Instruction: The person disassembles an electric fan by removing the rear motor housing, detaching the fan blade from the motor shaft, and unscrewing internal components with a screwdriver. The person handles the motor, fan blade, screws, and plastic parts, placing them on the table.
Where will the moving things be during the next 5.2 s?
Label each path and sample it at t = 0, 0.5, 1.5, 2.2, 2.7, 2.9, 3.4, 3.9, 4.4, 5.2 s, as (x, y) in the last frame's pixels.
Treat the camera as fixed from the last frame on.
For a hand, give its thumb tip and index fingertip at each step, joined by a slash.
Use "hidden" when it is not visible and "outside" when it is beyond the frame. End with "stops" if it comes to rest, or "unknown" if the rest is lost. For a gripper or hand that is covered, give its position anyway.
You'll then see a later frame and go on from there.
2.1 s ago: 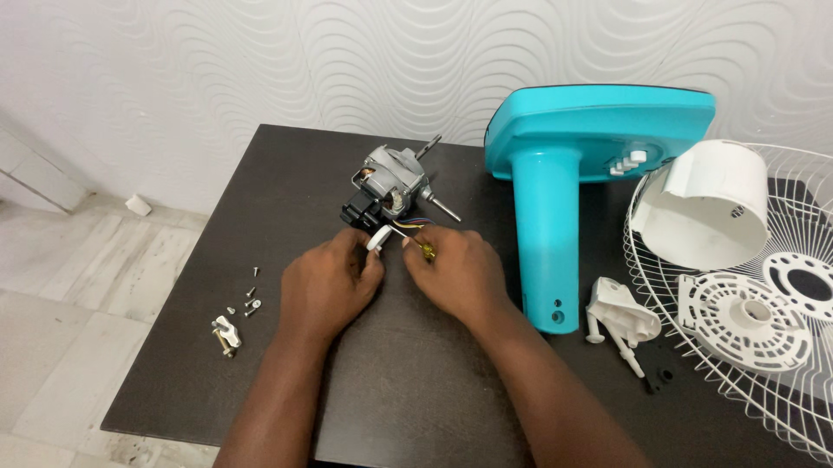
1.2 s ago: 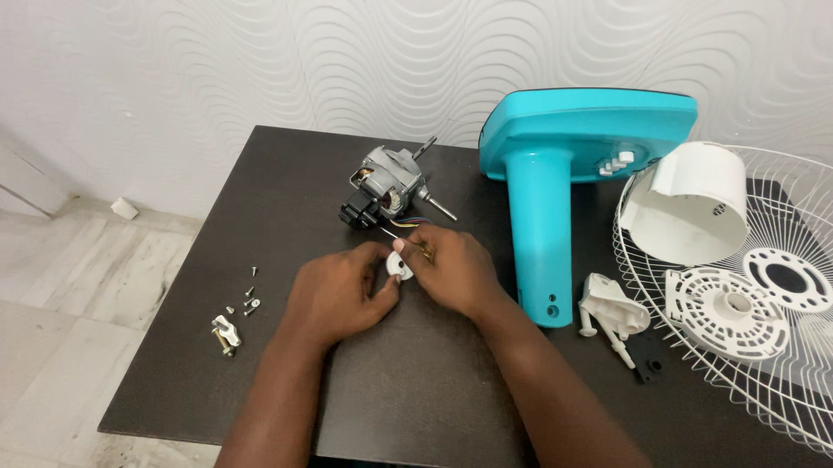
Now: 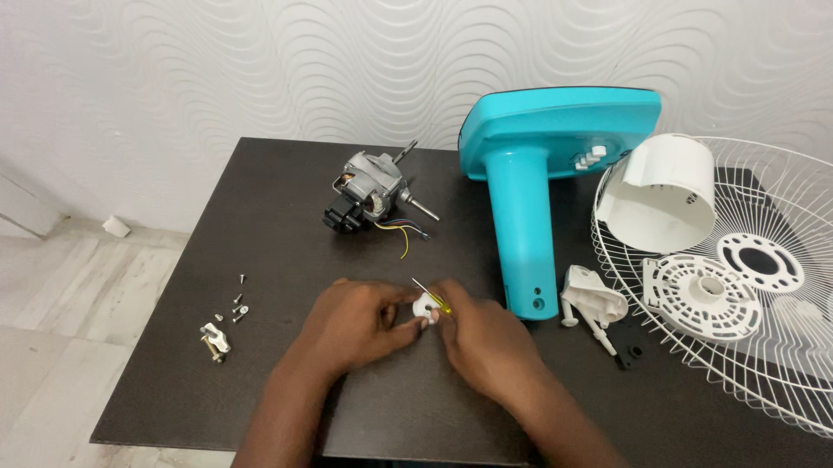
yellow-handled screwdriver: (435, 298) (483, 331) (592, 363) (599, 350) (561, 366) (554, 367) (446, 324) (405, 262) (390, 237) (393, 230)
round white plastic gear: (426, 308) (471, 338) (567, 359) (584, 337) stops
grey metal fan motor with black gearbox: (370, 186) (370, 186) (370, 186) (370, 186) (370, 186) (370, 186) (370, 186) (371, 185) (365, 184) (337, 187)
left hand: (418, 328)/(419, 296) (464, 360)/(465, 333) (566, 378)/(553, 351) (560, 382)/(558, 344) (498, 356)/(494, 349) (454, 314)/(450, 311) (388, 261)/(376, 261) (352, 233)/(317, 222) (376, 235)/(346, 239) (375, 233)/(339, 255)
right hand: (438, 317)/(436, 294) (480, 348)/(481, 318) (573, 379)/(588, 368) (594, 363)/(608, 349) (552, 375)/(571, 361) (543, 376)/(559, 366) (446, 342)/(460, 337) (406, 275)/(419, 270) (386, 249)/(396, 237) (389, 238)/(399, 225)

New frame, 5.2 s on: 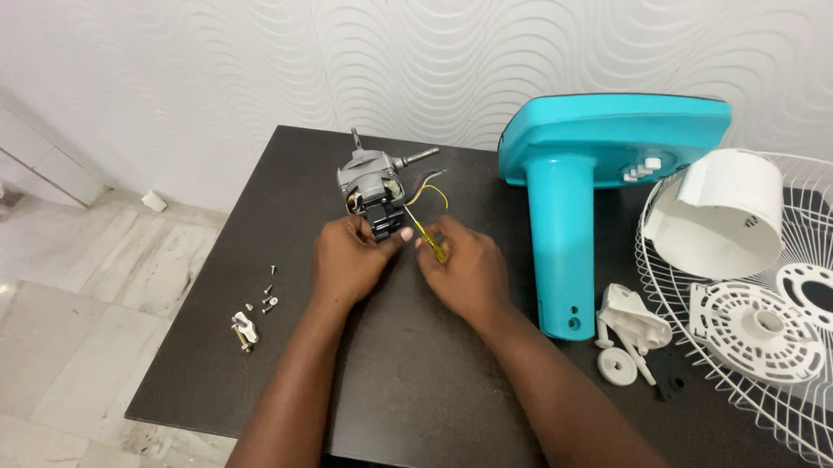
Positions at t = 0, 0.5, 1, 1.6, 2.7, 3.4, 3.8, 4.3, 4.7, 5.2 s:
yellow-handled screwdriver: (427, 235) (439, 228) (436, 218) (433, 223) (432, 221) stops
left hand: (408, 236)/(369, 257) (408, 230)/(376, 249) (417, 228)/(388, 236) (416, 229)/(391, 240) (419, 232)/(332, 168) (428, 228)/(346, 162) stops
right hand: (423, 244)/(434, 231) (433, 231)/(441, 221) (438, 229)/(445, 222) (441, 230)/(441, 227) (441, 228)/(441, 228) (443, 224)/(444, 227) (446, 225)/(445, 228) (444, 224)/(445, 226) (445, 224)/(445, 227) (439, 217)/(443, 230)

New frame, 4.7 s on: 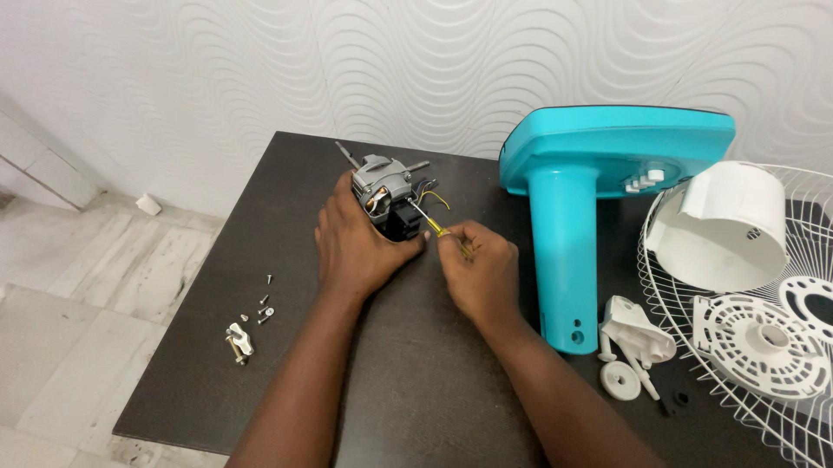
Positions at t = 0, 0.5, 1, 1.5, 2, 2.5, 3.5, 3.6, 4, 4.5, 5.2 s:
right hand: (447, 236)/(446, 239) (441, 229)/(444, 242) (437, 233)/(451, 232) (436, 227)/(440, 227) (431, 229)/(438, 212) (430, 233)/(439, 213) (438, 231)/(444, 209) (436, 240)/(443, 208) (435, 234)/(443, 208) (434, 233)/(442, 210) (432, 233)/(434, 217)

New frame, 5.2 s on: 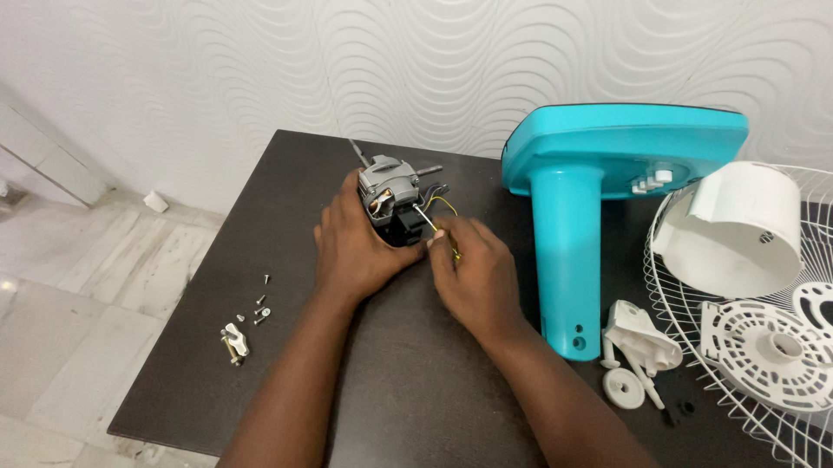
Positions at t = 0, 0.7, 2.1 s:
yellow-handled screwdriver: (440, 233) (452, 223) (460, 222)
grey metal fan motor with black gearbox: (389, 191) (407, 204) (415, 206)
left hand: (434, 244)/(352, 174) (430, 261)/(371, 180) (436, 267)/(381, 180)
right hand: (434, 234)/(435, 217) (434, 227)/(443, 227) (441, 230)/(449, 232)

